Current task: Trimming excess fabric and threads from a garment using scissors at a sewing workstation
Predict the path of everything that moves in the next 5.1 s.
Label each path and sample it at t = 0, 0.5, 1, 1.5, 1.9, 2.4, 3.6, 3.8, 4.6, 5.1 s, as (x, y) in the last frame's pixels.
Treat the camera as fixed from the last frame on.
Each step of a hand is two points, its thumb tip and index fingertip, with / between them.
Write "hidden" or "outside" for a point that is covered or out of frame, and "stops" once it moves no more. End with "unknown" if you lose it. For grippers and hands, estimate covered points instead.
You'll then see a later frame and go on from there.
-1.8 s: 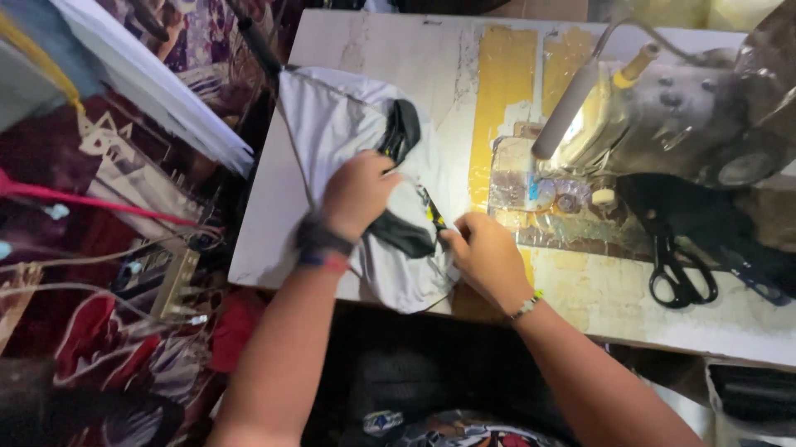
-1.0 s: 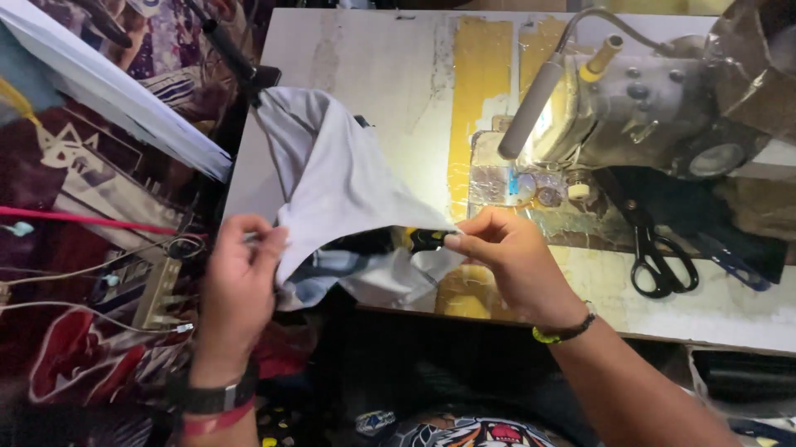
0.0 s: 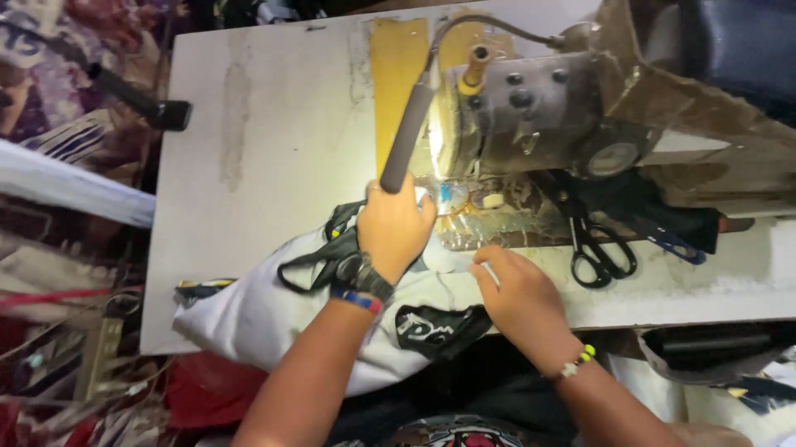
white jersey with dark trim: (323, 304) (347, 271) (364, 267) (338, 293) (338, 293) (355, 285) (339, 263) (340, 261) (339, 266) (336, 270)
dark fabric collar band: hidden hidden hidden (443, 295) (425, 284) (404, 271) (382, 197) (381, 196) (372, 197) (370, 198)
left hand: (422, 201)/(406, 189) (452, 230)/(428, 183) (374, 237)/(388, 227) (434, 296)/(425, 266) (448, 400)/(465, 367) (406, 216)/(383, 214) (445, 229)/(447, 223) (446, 230)/(448, 222) (450, 207)/(435, 184) (444, 212)/(435, 184)
right hand: (475, 276)/(476, 265) (474, 283)/(460, 273) (458, 308)/(453, 276) (459, 292)/(453, 295) outside (450, 309)/(426, 298) (462, 247)/(461, 240) (463, 246)/(461, 240) (465, 247)/(457, 232) (465, 249)/(456, 232)

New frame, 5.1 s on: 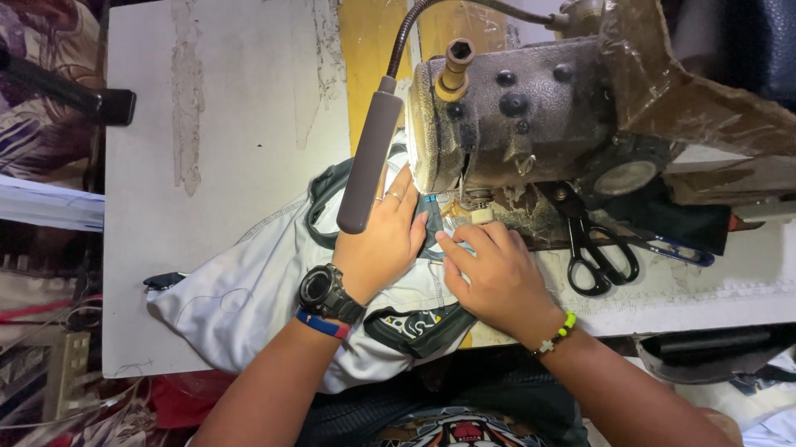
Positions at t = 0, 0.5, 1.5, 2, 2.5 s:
white jersey with dark trim: (305, 286) (301, 282) (296, 276) stops
dark fabric collar band: (342, 201) (345, 189) stops
left hand: (426, 214)/(416, 181) (423, 207)/(418, 167) (421, 234)/(428, 221) (418, 240)/(427, 223) (417, 240)/(427, 225)
right hand: (449, 257)/(439, 238) (446, 255)/(438, 233) (440, 259)/(436, 233) (434, 264)/(440, 236) (436, 264)/(440, 239)

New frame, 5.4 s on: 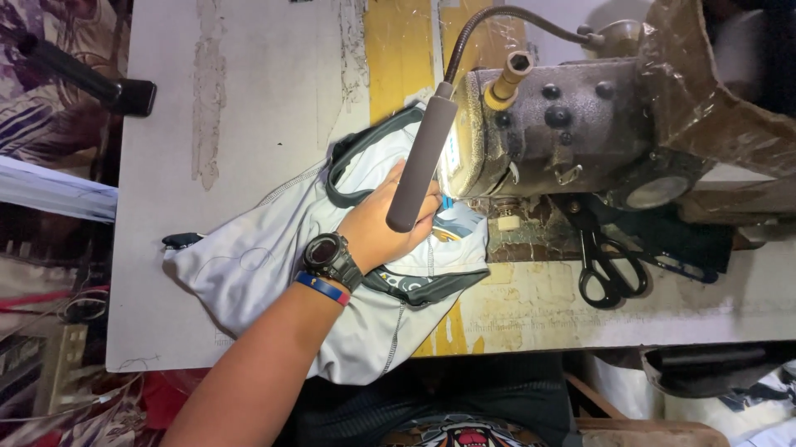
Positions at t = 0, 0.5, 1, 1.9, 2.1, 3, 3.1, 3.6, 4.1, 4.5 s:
white jersey with dark trim: (326, 255) (329, 253) (319, 264) (328, 157) (325, 158) (321, 156) (319, 155) (327, 159) (334, 185) (338, 186)
blue thread snips: (679, 267) (679, 267) (679, 267) (538, 259) (501, 230) (477, 213) (476, 211) (550, 230) (651, 272) (651, 272)
dark fabric collar band: (367, 155) (369, 155) (367, 160) (420, 149) (419, 145) (419, 147) (418, 147) (425, 159) (415, 218) (399, 187)
left hand: (434, 213)/(438, 209) (435, 211)/(432, 208) (466, 206)/(413, 173) (452, 228)/(435, 187) (451, 228)/(435, 185) (452, 227)/(435, 186) (451, 227)/(436, 184) (419, 222)/(443, 194) (484, 309)/(473, 288) (388, 206)/(383, 213)

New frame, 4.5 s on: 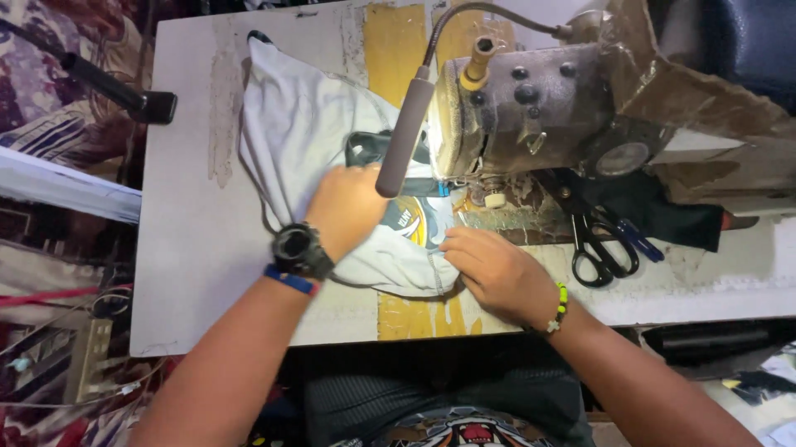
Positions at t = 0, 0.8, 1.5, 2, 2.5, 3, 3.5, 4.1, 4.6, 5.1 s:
white jersey with dark trim: (336, 168) (331, 166) (332, 168) (332, 168) (330, 168) (323, 168) (326, 136) (326, 143) (326, 160) (326, 152)
blue thread snips: (636, 240) (636, 240) (636, 240) (636, 240) (636, 240) (636, 240) (636, 240) (633, 239) (631, 239) (656, 245)
dark fabric collar band: (392, 168) (398, 193) (396, 194) (398, 193) (397, 193) (391, 193) (383, 157) (421, 205) (415, 211) (413, 210)
left hand: (383, 187)/(379, 194) (416, 218)/(380, 195) (444, 228)/(441, 211) (445, 231)/(437, 223) (446, 236)/(439, 219) (438, 239)/(441, 223) (431, 196)/(426, 184) (401, 140)/(439, 111) (384, 191)/(367, 198) (378, 192)/(373, 208)
right hand: (454, 265)/(441, 256) (452, 264)/(444, 261) (455, 270)/(445, 265) (456, 276)/(448, 271) (453, 280)/(451, 275) (442, 289)/(443, 277) (441, 240)/(441, 232) (590, 222)/(588, 226) (630, 251)/(641, 233) (663, 258)/(674, 248)

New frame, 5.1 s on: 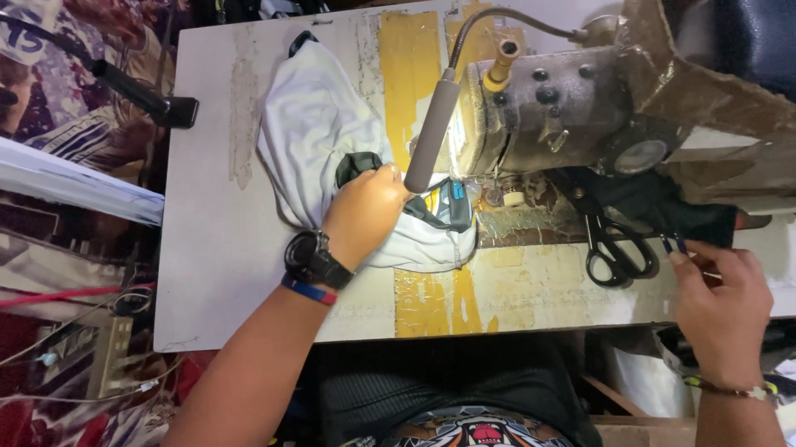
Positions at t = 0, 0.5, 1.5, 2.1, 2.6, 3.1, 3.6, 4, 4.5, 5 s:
blue thread snips: (673, 245) (496, 249) (449, 203) (465, 210) (493, 219) (489, 222) (464, 215) (462, 208) (455, 213) (454, 212)
dark fabric collar band: (433, 211) (433, 207) (419, 200) (421, 202) (444, 209) (444, 213) (438, 215) stops
left hand: (397, 193)/(393, 209) (404, 159)/(408, 164) (412, 164)/(406, 169) (396, 157)/(394, 155) (414, 188)/(417, 184) (417, 205)/(418, 206) (419, 208)/(422, 208) (420, 211)/(422, 206) (425, 209)/(422, 210) (424, 206)/(421, 207)
right hand: (680, 258)/(690, 247) (489, 270)/(490, 255) (446, 207)/(458, 212) (461, 216)/(473, 220) (487, 226)/(495, 230) (483, 227)/(491, 233) (458, 223)/(471, 224) (459, 215)/(476, 219) (454, 222)/(470, 225) (452, 222)/(470, 232)

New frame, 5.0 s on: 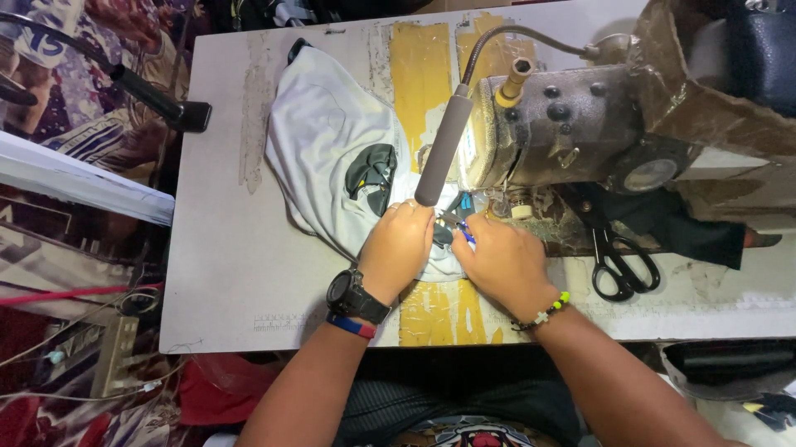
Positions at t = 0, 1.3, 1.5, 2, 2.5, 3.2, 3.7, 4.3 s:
white jersey with dark trim: (346, 161) (354, 167) (358, 168) (359, 177) (374, 192) (371, 224) stops
blue thread snips: (461, 226) (689, 267) stops
dark fabric collar band: (444, 231) (449, 221) (434, 226) (434, 238) (408, 213) (443, 246) (429, 255) (432, 252)
left hand: (431, 217)/(427, 218) (443, 245)/(430, 237) (422, 250)/(405, 234) (421, 261)/(418, 284) (339, 200)/(360, 201) (427, 289)/(417, 298) (425, 312)/(419, 296) (429, 301)/(422, 305)
right hand: (459, 234)/(476, 245) (456, 279)/(462, 269) (455, 297)/(462, 288) (433, 274)/(440, 272) (429, 311)/(434, 294) (470, 312)/(467, 306) (446, 298)/(462, 303) (451, 285)/(463, 295)

